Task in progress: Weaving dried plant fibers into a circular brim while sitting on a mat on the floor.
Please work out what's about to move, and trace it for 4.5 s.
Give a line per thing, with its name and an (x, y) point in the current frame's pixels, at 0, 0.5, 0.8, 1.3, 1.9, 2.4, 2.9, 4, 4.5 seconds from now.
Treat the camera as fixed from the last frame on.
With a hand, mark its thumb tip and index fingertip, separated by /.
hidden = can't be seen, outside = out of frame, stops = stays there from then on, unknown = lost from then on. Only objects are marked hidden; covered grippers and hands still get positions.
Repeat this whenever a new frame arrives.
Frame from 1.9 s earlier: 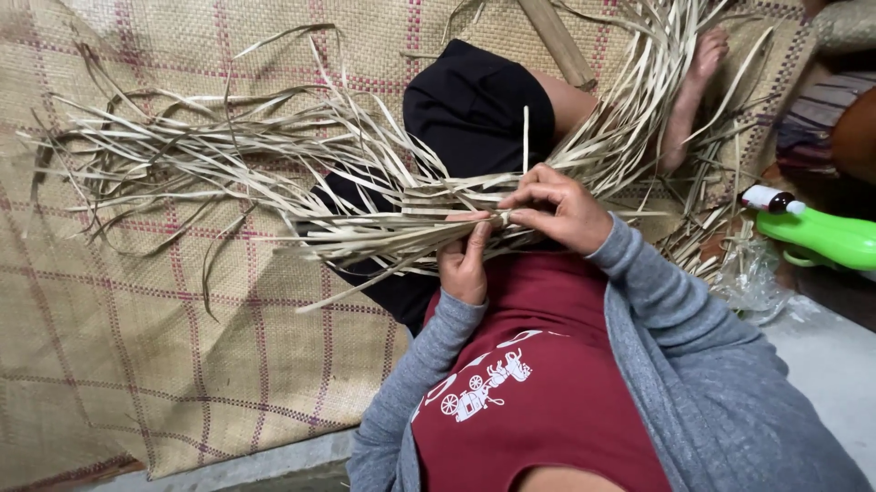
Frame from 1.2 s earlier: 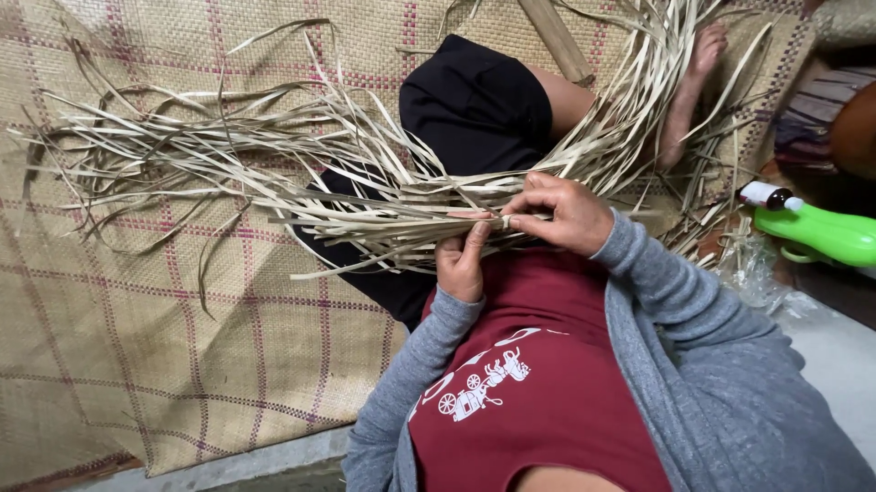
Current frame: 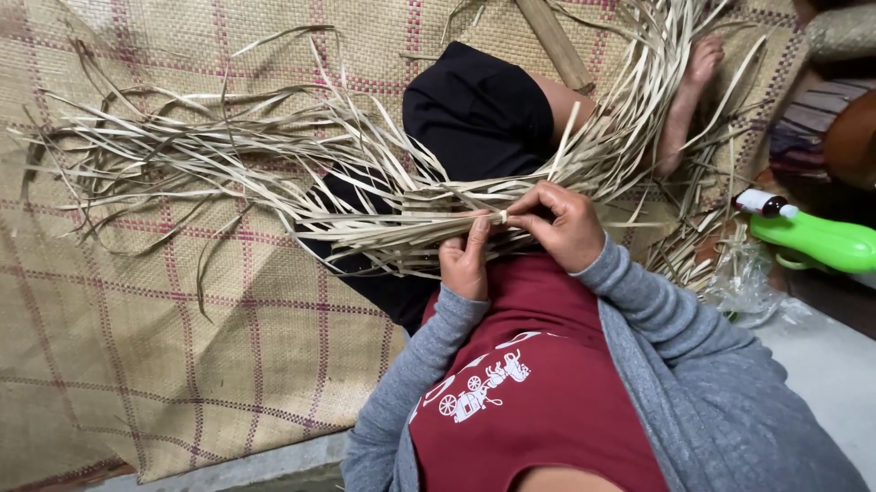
small tied bundle of dried fiber strips: (458, 221) (458, 223) (458, 231) (462, 225) (468, 212) (500, 265) (488, 279) (484, 257) (453, 194)
left hand: (486, 222)/(493, 215) (477, 221)/(481, 212) (475, 221)/(483, 222) (483, 221)/(484, 210) (505, 243)/(500, 241) (510, 268)/(505, 246) (477, 295)/(487, 281) (473, 276)/(477, 268) (435, 246)/(439, 233)
right hand: (507, 222)/(509, 212) (520, 210)/(517, 198) (541, 208)/(534, 200) (551, 219)/(535, 217) (517, 226)/(520, 216) (517, 266)/(517, 257) (509, 283)/(500, 281) (497, 264)/(501, 262) (462, 265)/(460, 273)

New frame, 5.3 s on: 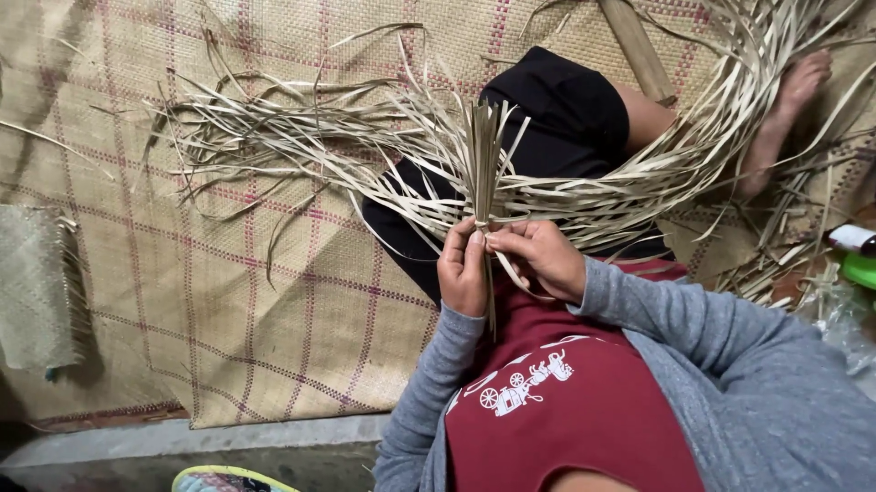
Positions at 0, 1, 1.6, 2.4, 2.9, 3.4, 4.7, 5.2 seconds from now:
small tied bundle of dried fiber strips: (483, 184) (490, 187) (488, 186) (489, 185) (488, 183) (488, 182) (497, 157) (491, 121)
left hand: (477, 234)/(478, 216) (487, 234)/(481, 213) (483, 231)/(482, 216) (480, 230)/(485, 216) (486, 232)/(490, 214) (483, 227)/(490, 215) (493, 219)/(497, 198) (478, 191)/(486, 172)
right hand: (492, 242)/(497, 249) (497, 255)/(500, 263) (498, 259)/(501, 268) (497, 256)/(501, 270) (496, 255)/(503, 270) (494, 256)/(504, 275) (500, 206)/(495, 197) (492, 185)/(492, 185)

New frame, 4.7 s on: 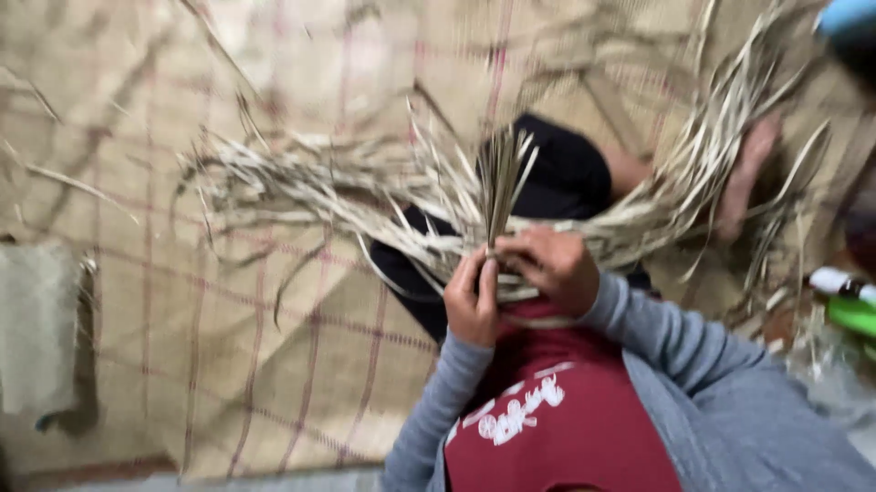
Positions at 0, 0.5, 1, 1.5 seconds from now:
small tied bundle of dried fiber strips: (497, 208) (490, 175) (507, 168) (512, 165)
left hand: (494, 262)/(498, 244) (479, 234)/(487, 219) (490, 224)/(495, 207) (491, 217)/(495, 207)
right hand: (500, 250)/(496, 242) (491, 229)/(491, 229) (498, 220)/(501, 220) (504, 220)/(509, 213)

